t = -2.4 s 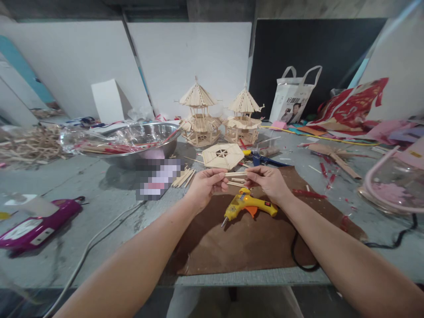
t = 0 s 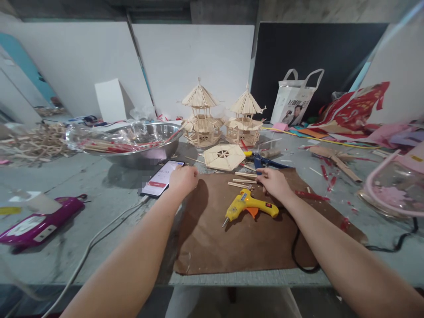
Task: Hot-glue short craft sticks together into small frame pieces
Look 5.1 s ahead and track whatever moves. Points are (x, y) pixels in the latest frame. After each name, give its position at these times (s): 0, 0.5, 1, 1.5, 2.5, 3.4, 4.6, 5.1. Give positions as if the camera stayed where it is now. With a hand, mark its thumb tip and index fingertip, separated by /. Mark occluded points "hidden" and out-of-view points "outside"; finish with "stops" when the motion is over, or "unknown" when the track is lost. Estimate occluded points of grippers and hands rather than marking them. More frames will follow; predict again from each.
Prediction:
small bunch of short craft sticks: (190, 174) (190, 174) (190, 174) (189, 171) (191, 161) (209, 176) (227, 179) (222, 180)
left hand: (196, 177)/(197, 177) (193, 181)/(189, 179) (188, 181)/(186, 179) (185, 181)/(185, 177) (190, 171)/(192, 171) (207, 180)/(203, 181) (233, 183)/(234, 190) (233, 187)/(238, 186)
right hand: (258, 177)/(255, 171) (264, 171)/(259, 166) (261, 172)/(256, 170) (259, 173)/(255, 171) (258, 174)/(253, 172) (254, 176)/(249, 175) (240, 185)/(232, 167) (240, 189)/(228, 177)

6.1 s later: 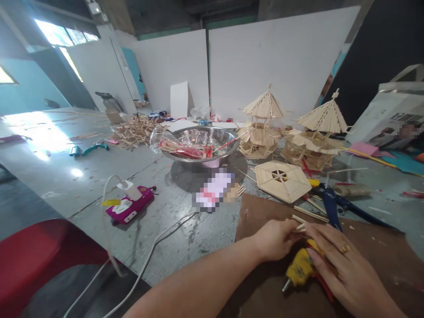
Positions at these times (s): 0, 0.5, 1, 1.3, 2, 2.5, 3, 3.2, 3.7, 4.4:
small bunch of short craft sticks: (300, 228) (298, 228) (297, 228) (295, 228) (288, 212) (289, 212) (293, 215) (294, 216) (302, 217) (298, 209)
left hand: (301, 236)/(306, 236) (300, 236)/(301, 238) (299, 235)/(305, 239) (300, 234)/(305, 240) (299, 226)/(292, 229) (300, 228)/(297, 228) (306, 233)/(301, 231) (304, 232)/(297, 233) (306, 234)/(300, 232) (301, 225)/(295, 230)
right hand: (311, 255)/(303, 227) (309, 257)/(299, 230) (308, 257)/(298, 228) (305, 255)/(296, 227) (324, 232)/(309, 214) (322, 231)/(307, 216) (314, 221)/(304, 207) (300, 218)/(290, 209) (307, 211)/(301, 208) outside

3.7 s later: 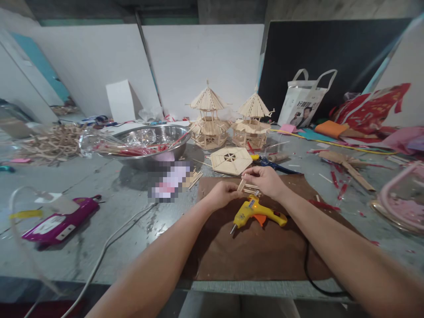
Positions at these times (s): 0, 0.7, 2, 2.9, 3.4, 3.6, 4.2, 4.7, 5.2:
yellow hot glue gun: (255, 211) (255, 211) (255, 211) (252, 207) (273, 165) (275, 165) (267, 174) (264, 176) (264, 176)
small bunch of short craft sticks: (242, 185) (240, 180) (241, 181) (231, 174) stops
left hand: (245, 195)/(244, 197) (242, 190)/(240, 197) (241, 191)/(242, 196) (235, 182)/(233, 185) stops
right hand: (243, 178)/(241, 178) (301, 229)/(307, 229) (243, 179)/(245, 182) (270, 214)/(270, 208) (276, 176)/(273, 179) (270, 181)/(268, 176) (262, 184)/(261, 181) stops

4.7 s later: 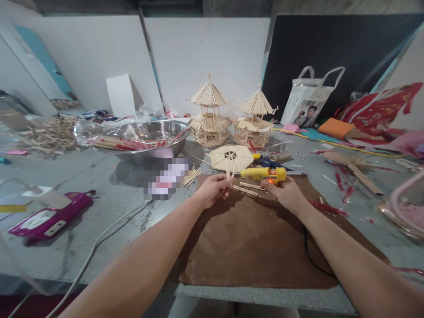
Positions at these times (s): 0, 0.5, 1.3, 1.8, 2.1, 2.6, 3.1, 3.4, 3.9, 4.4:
yellow hot glue gun: (266, 175) (265, 175) (266, 175) (268, 172) (270, 171) (272, 168) (273, 169) (269, 172) (266, 174) (271, 171)

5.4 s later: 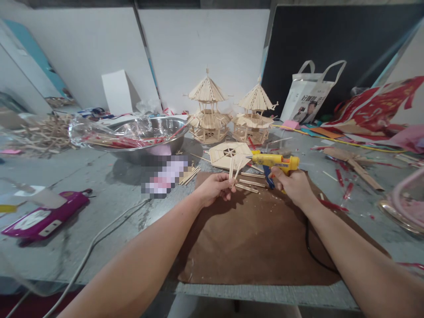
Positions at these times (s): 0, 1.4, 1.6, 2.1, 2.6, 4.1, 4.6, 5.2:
yellow hot glue gun: (277, 162) (280, 172) stops
small bunch of short craft sticks: (235, 171) (243, 174) (244, 173) (247, 174) (249, 174) (250, 174) (251, 174) (252, 177)
left hand: (237, 181)/(235, 185) (244, 186)/(244, 191) (244, 185)/(245, 189) (249, 188)/(248, 190) (250, 184)/(245, 189) (251, 187)/(249, 192) stops
right hand: (273, 169)/(272, 176) (261, 178)/(257, 179) (250, 186)/(243, 184) (249, 186)/(245, 184) (251, 183)/(252, 184) (250, 185)/(252, 187) (250, 187)/(252, 187) (253, 182)/(249, 181)

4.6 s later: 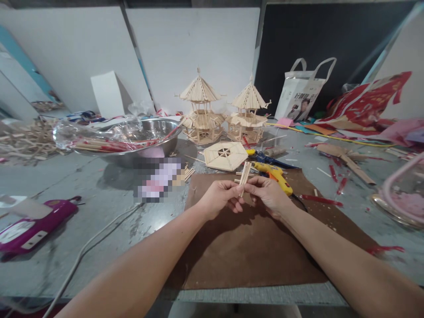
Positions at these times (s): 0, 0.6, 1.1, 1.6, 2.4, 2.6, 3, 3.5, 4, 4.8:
small bunch of short craft sticks: (244, 174) (246, 177) (246, 181) stops
single short craft stick: hidden hidden hidden hidden hidden (239, 174) (235, 194) (245, 204) stops
right hand: (244, 187)/(246, 187) (247, 183)/(244, 182) (250, 177)/(249, 180) (249, 178)/(248, 180) (251, 179)/(249, 178) (252, 177)/(251, 177) (252, 176)/(250, 176) (250, 179)/(247, 178) stops

